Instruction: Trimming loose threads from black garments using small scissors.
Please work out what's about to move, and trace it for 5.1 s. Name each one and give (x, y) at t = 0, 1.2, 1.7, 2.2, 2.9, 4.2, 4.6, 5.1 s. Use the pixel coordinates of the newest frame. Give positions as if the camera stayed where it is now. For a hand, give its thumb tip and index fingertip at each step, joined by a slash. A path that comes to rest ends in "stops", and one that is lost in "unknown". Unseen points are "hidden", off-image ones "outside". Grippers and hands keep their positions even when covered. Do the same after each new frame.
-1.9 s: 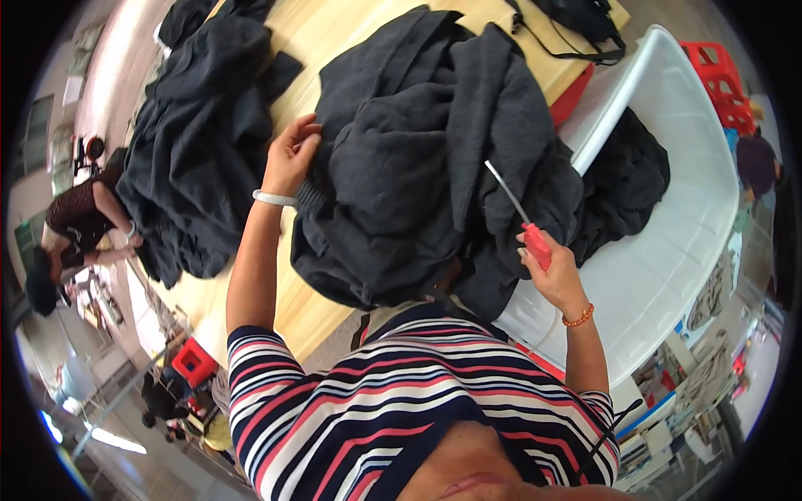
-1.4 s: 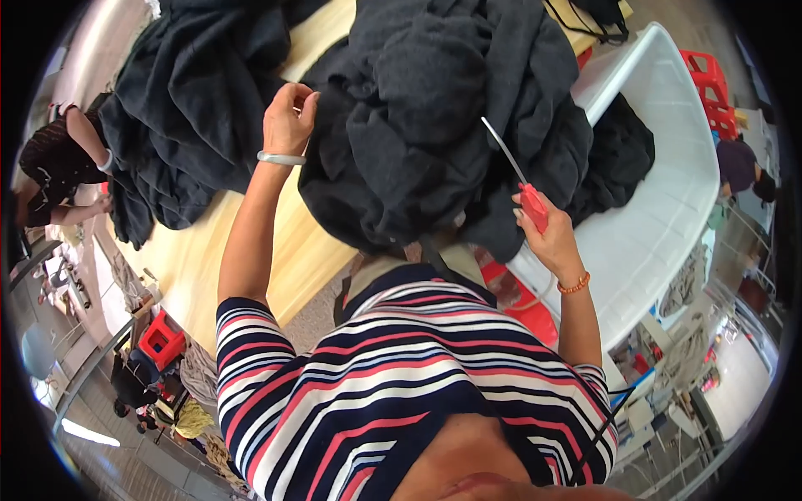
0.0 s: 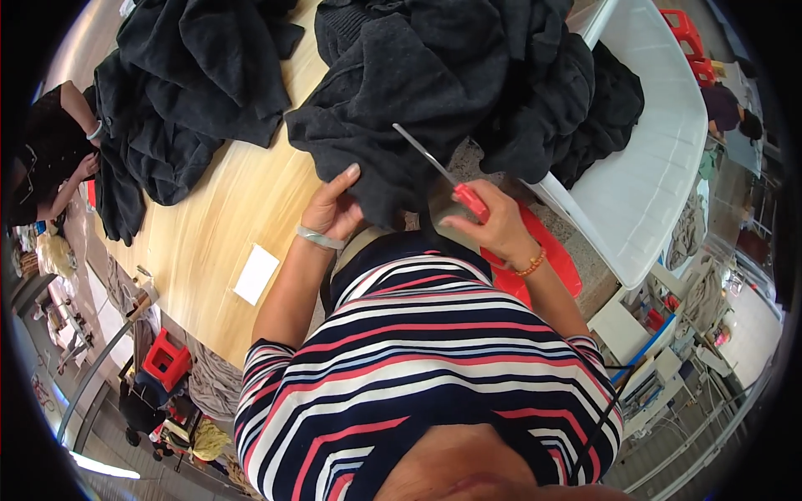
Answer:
red air blow gun: (469, 198) (522, 129) (534, 137) (499, 124) (475, 126) (445, 221) (433, 217) (454, 195)
black knit cardigan: (388, 119) (341, 118) (305, 99) (313, 127) (304, 127) (281, 133) (280, 132) (286, 126)
left hand: (354, 172)/(365, 164) (433, 167)/(444, 112) (216, 111)/(226, 99) (387, 94)/(348, 69) (348, 32)/(353, 42) (358, 153)/(339, 130) (347, 167)/(331, 148) (337, 146)/(293, 116)
right hand: (449, 220)/(460, 189) (517, 136)/(524, 132) (527, 142)/(533, 138) (495, 134)/(500, 127) (477, 142)/(485, 131) (449, 238)/(456, 227) (439, 238)/(446, 225) (452, 209)/(454, 189)

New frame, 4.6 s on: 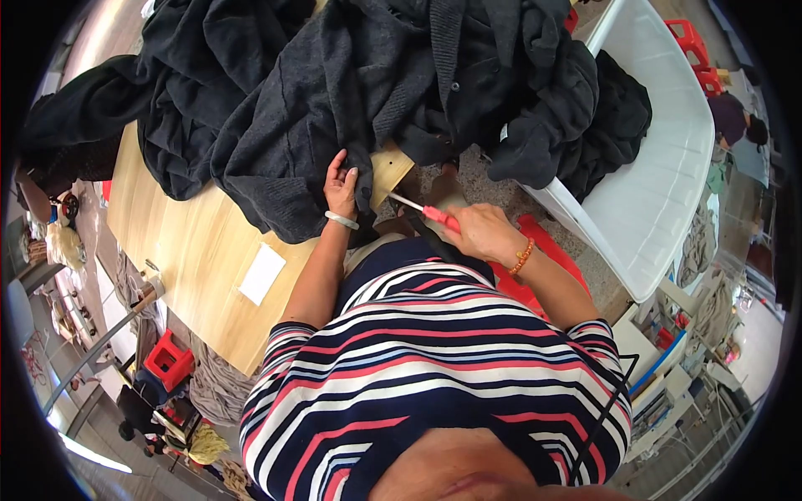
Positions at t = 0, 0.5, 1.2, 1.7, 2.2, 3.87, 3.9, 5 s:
red air blow gun: (439, 218) (460, 197) (460, 171) (505, 162) (547, 162) (513, 90) (509, 86) (505, 79)
black knit cardigan: (294, 138) (293, 133) (152, 139) (229, 26) stops
black knit cardigan: (420, 75) (420, 75) (420, 75) (420, 75) (398, 46) (424, 24) (417, 21) (391, 76)
left hand: (357, 170)/(341, 151) (347, 146)/(305, 114) (93, 178)/(71, 189) (375, 91)/(365, 75) (422, 79)/(420, 64) outside outside (398, 20)/(398, 20)
right hand: (444, 239)/(451, 226) (458, 210)/(460, 191) (458, 187)/(463, 171) (498, 176)/(504, 163) (537, 167)/(540, 154) (509, 99)/(507, 85) (504, 95)/(501, 81) (502, 87)/(503, 71)

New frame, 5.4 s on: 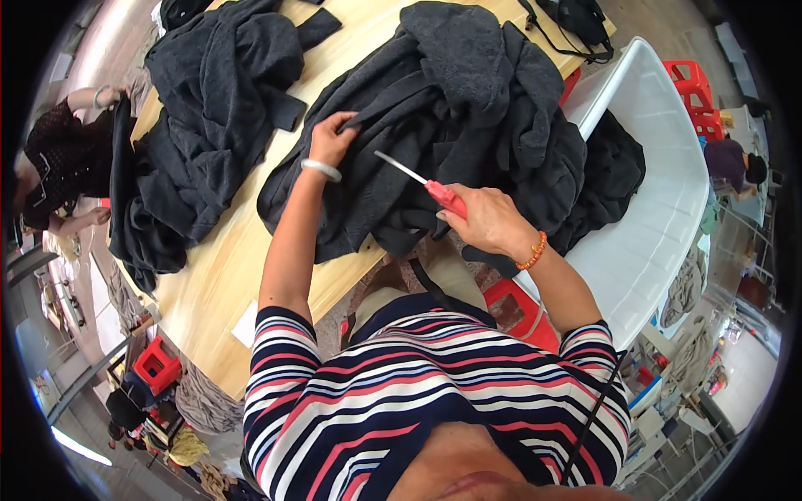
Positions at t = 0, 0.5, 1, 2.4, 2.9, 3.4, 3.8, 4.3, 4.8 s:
red air blow gun: (444, 197) (387, 264) (370, 264) (512, 95) (518, 92) (511, 97) (489, 129) (455, 168) (464, 171)
black knit cardigan: (376, 150) (375, 156) (382, 144) (187, 26) (233, 72) stops
black knit cardigan: hidden hidden hidden (409, 138) (401, 133) (367, 169) (371, 179) (364, 193) (371, 185)
left hand: (352, 126)/(354, 114) (324, 202)/(325, 195) (302, 213)/(306, 201) unknown
right hand: (444, 217)/(448, 196) (397, 274)/(396, 253) (385, 287)/(385, 273) (497, 100)/(500, 96) (503, 97)/(505, 94) (492, 106)/(499, 102) (474, 145)/(482, 125) (453, 185)/(448, 154) (468, 192)/(463, 174)

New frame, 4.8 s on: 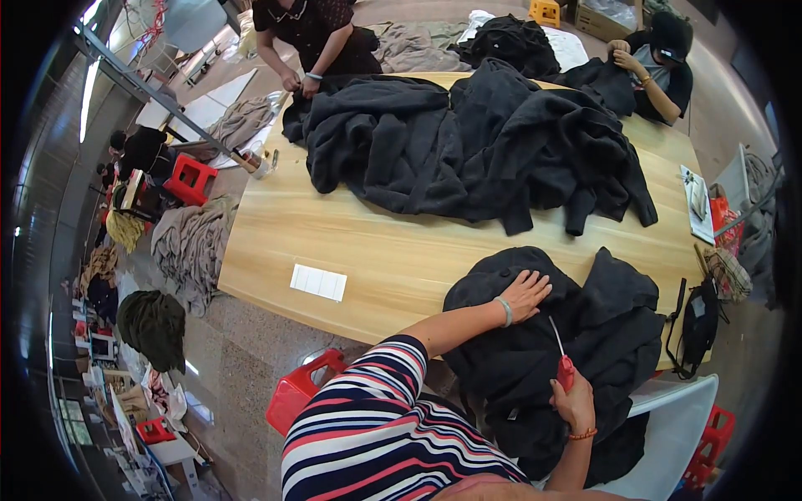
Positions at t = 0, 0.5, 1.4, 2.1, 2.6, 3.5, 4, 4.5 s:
red air blow gun: (565, 371) (529, 369) (466, 399) (518, 382) (543, 366) (577, 368) (570, 365) (560, 359)
black knit cardigan: (508, 319) (502, 321) (502, 323) (499, 329) (495, 330) (466, 202) (539, 251) (494, 155)
left hand: (535, 312)/(549, 287) (506, 297)/(512, 272) (451, 322)/(450, 313) (529, 294)/(530, 256) (482, 295)/(507, 264) outside (519, 309)/(570, 292) (537, 54)/(534, 48)
right hand: (556, 384)/(561, 371) (522, 381)/(532, 359) (468, 414)/(476, 392) (509, 391)/(525, 373) (534, 375)/(558, 354) (566, 370)/(585, 356) (561, 370)/(576, 357) (555, 369)/(569, 357)

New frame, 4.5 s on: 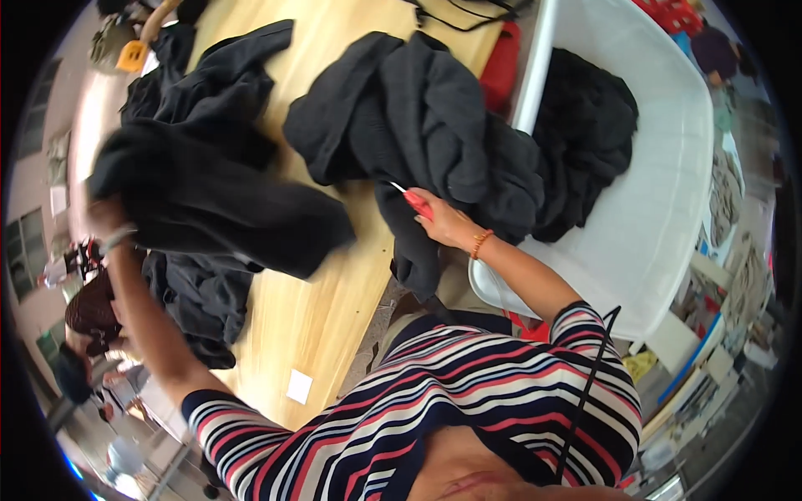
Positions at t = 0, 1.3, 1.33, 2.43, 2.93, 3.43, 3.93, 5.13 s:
red air blow gun: (417, 204) (460, 249) (460, 246) (510, 286) (582, 270) (595, 256) (533, 247) (375, 325)
black knit cardigan: (213, 200) (220, 164) stops
black knit cardigan: (451, 144) (411, 189) (413, 189) (394, 181) (424, 193) (460, 184) (372, 203) (372, 198)
left hand: (117, 176)/(112, 178) (295, 234)/(289, 229) (300, 234)/(290, 229) (248, 272)/(248, 264) (515, 263)/(528, 248) (359, 122)/(375, 111) (326, 272)/(309, 260) (332, 245)/(328, 241)
right hand: (425, 216)/(423, 189) (459, 261)/(453, 232) (459, 259)/(452, 231) (501, 296)/(509, 272) (572, 277)/(586, 257) (588, 262)/(599, 246) (521, 258)/(527, 233) (384, 337)/(381, 313)

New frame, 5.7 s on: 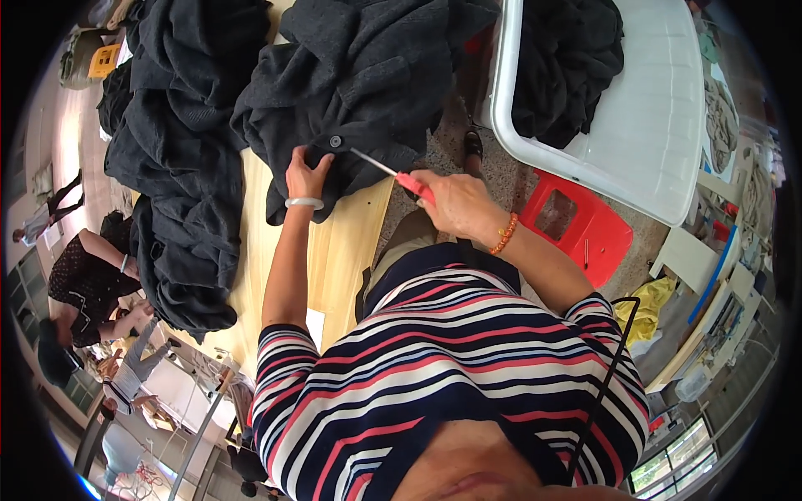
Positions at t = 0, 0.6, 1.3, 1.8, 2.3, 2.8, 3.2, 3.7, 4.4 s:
red air blow gun: (414, 187) (450, 185) (490, 179) (484, 173) (480, 150) (480, 139) (528, 156) (533, 115) (448, 105)
black knit cardigan: (345, 94) (355, 86) (359, 78) (347, 92) (193, 128) (167, 192) stops
black knit cardigan: outside outside outside outside outside outside (380, 25) (319, 61) (321, 133)
left hand: (332, 156)/(323, 142) (380, 145)/(381, 119) (416, 115)/(415, 113) (291, 157)/(259, 155) (71, 281)/(56, 285) (207, 147)/(167, 131) (427, 99)/(432, 86) (171, 145)/(184, 133) (361, 92)/(347, 68)
right hand: (424, 208)/(416, 184) (457, 199)/(457, 182) (495, 196)/(493, 178) (488, 187)/(483, 161) (467, 165)/(467, 141) (474, 154)/(478, 134) (520, 164)/(522, 140) (522, 122)/(521, 98) (442, 117)/(446, 93)

